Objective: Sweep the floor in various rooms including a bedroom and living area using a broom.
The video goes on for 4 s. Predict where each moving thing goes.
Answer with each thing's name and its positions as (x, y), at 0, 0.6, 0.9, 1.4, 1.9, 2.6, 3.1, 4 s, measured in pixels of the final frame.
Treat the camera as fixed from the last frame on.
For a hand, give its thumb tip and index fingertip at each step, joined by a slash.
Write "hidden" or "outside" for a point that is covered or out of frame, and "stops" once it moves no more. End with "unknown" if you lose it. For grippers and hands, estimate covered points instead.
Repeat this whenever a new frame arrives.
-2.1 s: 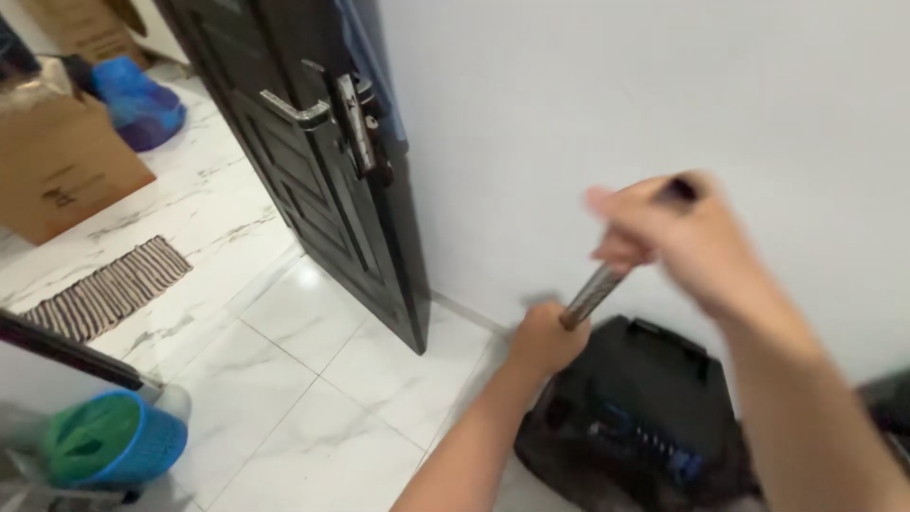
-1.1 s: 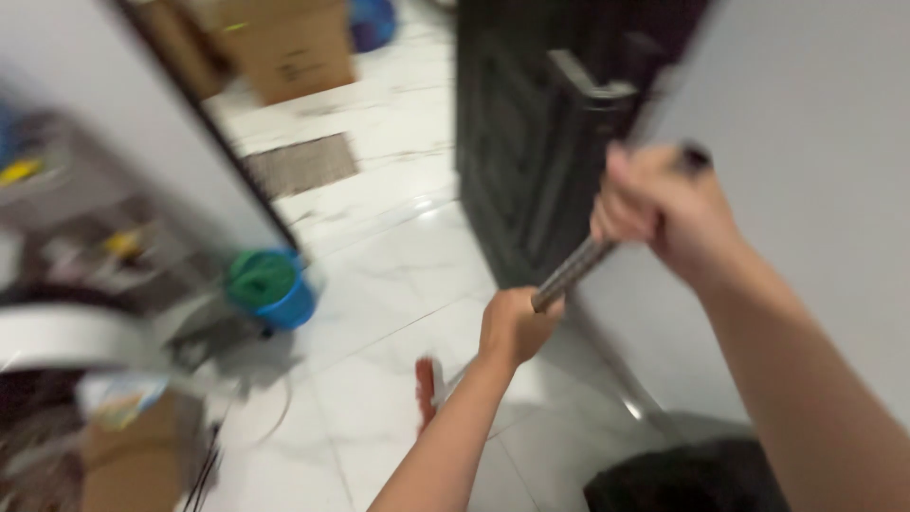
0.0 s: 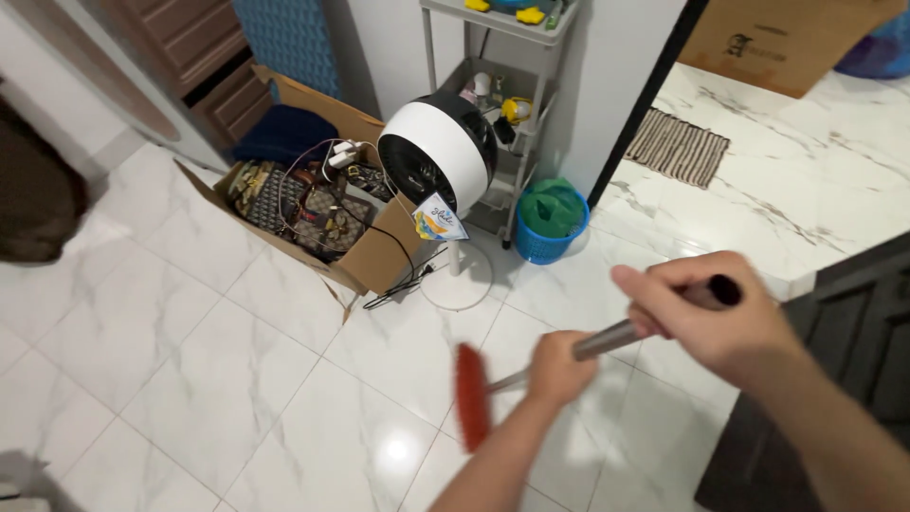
red broom with metal handle: (533, 373) (475, 334) (268, 396) (476, 379) (420, 370) (512, 325) (545, 303) (594, 270)
left hand: (590, 351)/(595, 345) (495, 313)/(491, 309) (340, 373)/(322, 375) (537, 351)/(532, 350) (487, 325)/(487, 326) (556, 319)/(561, 318) (606, 293)/(626, 282) (635, 272)/(642, 274)
right hand: (625, 282)/(642, 324) (534, 141)/(583, 214) (321, 369)/(346, 384) (524, 305)/(560, 334) (503, 247)/(561, 293) (610, 271)/(625, 293) (735, 239)/(739, 265) (756, 234)/(745, 263)

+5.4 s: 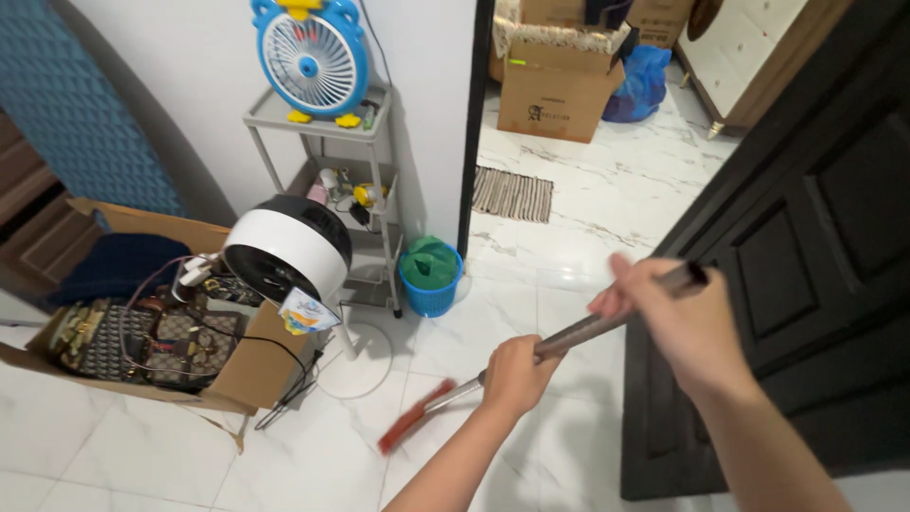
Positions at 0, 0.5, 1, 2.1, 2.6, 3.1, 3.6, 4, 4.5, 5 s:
red broom with metal handle: (491, 374) (430, 444) (498, 362) (545, 360) (570, 351) (593, 258) (684, 216) (629, 201) (631, 175) (719, 201)
left hand: (563, 353)/(544, 362) (484, 409)/(476, 417) (541, 389)/(544, 379) (569, 391)/(560, 373) (608, 353)/(597, 352) (593, 283)/(598, 284) (720, 230)/(722, 221) (636, 243)/(640, 240) (629, 220)/(634, 211) (718, 246)/(711, 236)
right hand: (602, 273)/(607, 313) (451, 365)/(506, 398) (484, 433)/(531, 414) (562, 405)/(571, 407) (630, 293)/(642, 306) (600, 283)/(603, 289) outside/(898, 191) (676, 169)/(681, 176) (673, 158)/(666, 160) (791, 116)/(781, 146)

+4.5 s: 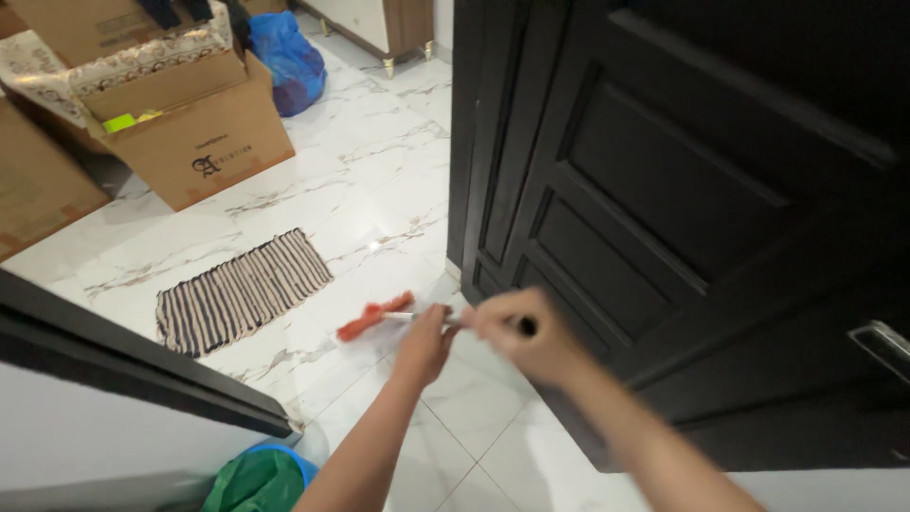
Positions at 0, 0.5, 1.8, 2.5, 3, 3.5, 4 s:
red broom with metal handle: (424, 319) (566, 323) (567, 295) (546, 314) (638, 389) (441, 249) (508, 252)
left hand: (452, 332)/(447, 316) (580, 334)/(559, 317) (581, 332)/(574, 317) (579, 358)/(582, 342) (647, 435)/(654, 415) (451, 281)/(457, 273) (525, 291)/(528, 286)
right hand: (483, 325)/(476, 333) (594, 210)/(618, 264) (609, 185)/(613, 240) (722, 329)/(713, 350) (726, 345)/(714, 388) (460, 236)/(457, 257) (573, 142)/(551, 204)

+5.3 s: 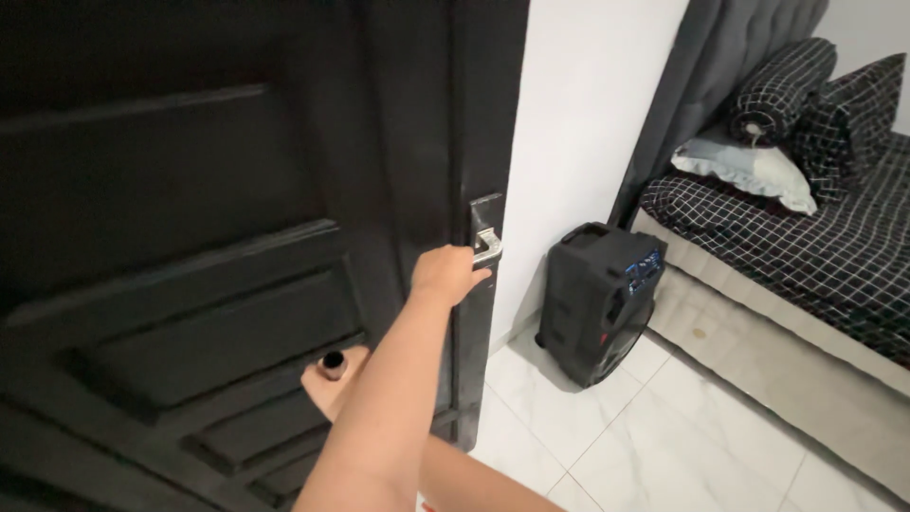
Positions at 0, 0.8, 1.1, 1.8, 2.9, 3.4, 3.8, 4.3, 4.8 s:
red broom with metal handle: (363, 405) (561, 424) (699, 349) (759, 260) outside (463, 359) (404, 339) (374, 341) (441, 306)
black panelled door: (227, 228) (302, 217) (351, 231) (348, 263) hidden outside outside outside (297, 357)
left hand: (488, 275)/(464, 270) (489, 287)/(465, 285) (485, 285)/(460, 286) (512, 349)/(500, 343) unknown
right hand: (304, 394)/(331, 414) (521, 334)/(546, 358) (653, 197)/(670, 217) (706, 96)/(726, 125) (411, 335)/(455, 359) (282, 257)/(329, 272) (254, 242)/(290, 247) (304, 253)/(328, 254) (397, 246)/(403, 260)

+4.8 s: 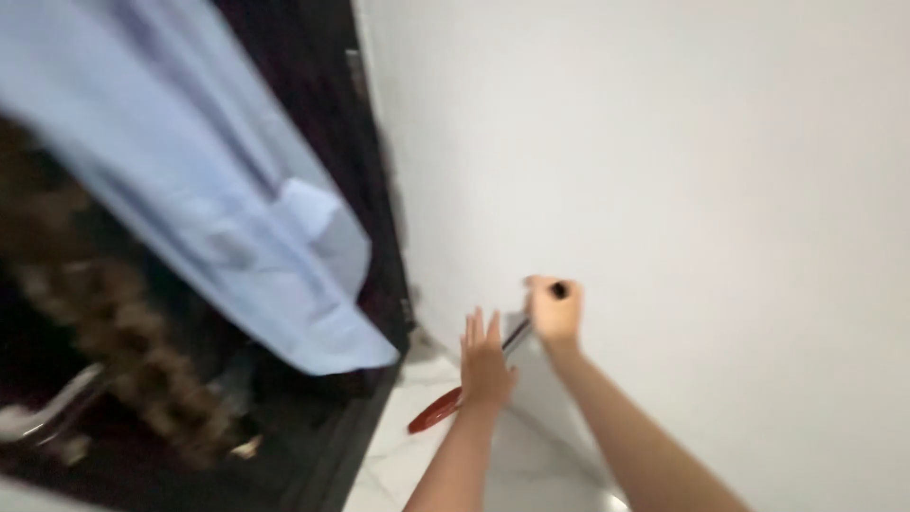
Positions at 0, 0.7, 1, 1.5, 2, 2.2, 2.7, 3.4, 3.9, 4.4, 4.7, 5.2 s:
red broom with metal handle: (500, 351) (584, 429) (540, 361) (565, 413) (598, 418) (567, 462) (566, 462) outside (591, 503) (615, 463) (621, 469) (642, 468)
left hand: (515, 368)/(495, 308) (608, 424)/(600, 438) (566, 358)/(559, 366) (598, 429)/(585, 429) (653, 441)/(622, 436) (608, 483)/(589, 481) (619, 464)/(589, 468) outside outside/(623, 510) (646, 488)/(647, 476) (652, 494)/(641, 480) (669, 471)/(650, 482)
right hand: (536, 277)/(524, 290) (616, 360)/(637, 401) (599, 300)/(621, 330) (606, 370)/(615, 409) (666, 386)/(652, 416) (575, 426)/(580, 468) (564, 428)/(565, 443) (588, 448)/(598, 511) (617, 443)/(623, 504) (633, 392)/(640, 438) (639, 392)/(663, 449) (676, 392)/(703, 454)

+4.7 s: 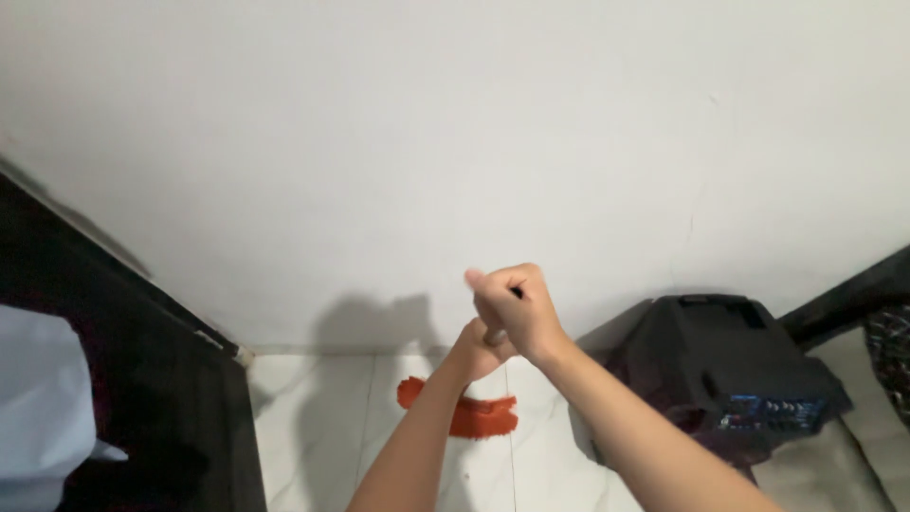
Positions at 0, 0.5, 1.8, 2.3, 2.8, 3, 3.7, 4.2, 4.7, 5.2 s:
red broom with metal handle: (488, 344) (501, 332) (511, 332) (437, 478) (528, 490) (532, 467) outside outside outside outside
left hand: (517, 342)/(505, 338) (520, 316)/(511, 334) (548, 317)/(529, 324) (485, 444)/(479, 424) (556, 429)/(548, 444) (569, 441)/(565, 431) (673, 453)/(633, 492) outside outside outside
right hand: (469, 275)/(510, 310) (497, 256)/(537, 293) (542, 232)/(552, 294) (392, 469)/outside outside outside outside outside outside outside

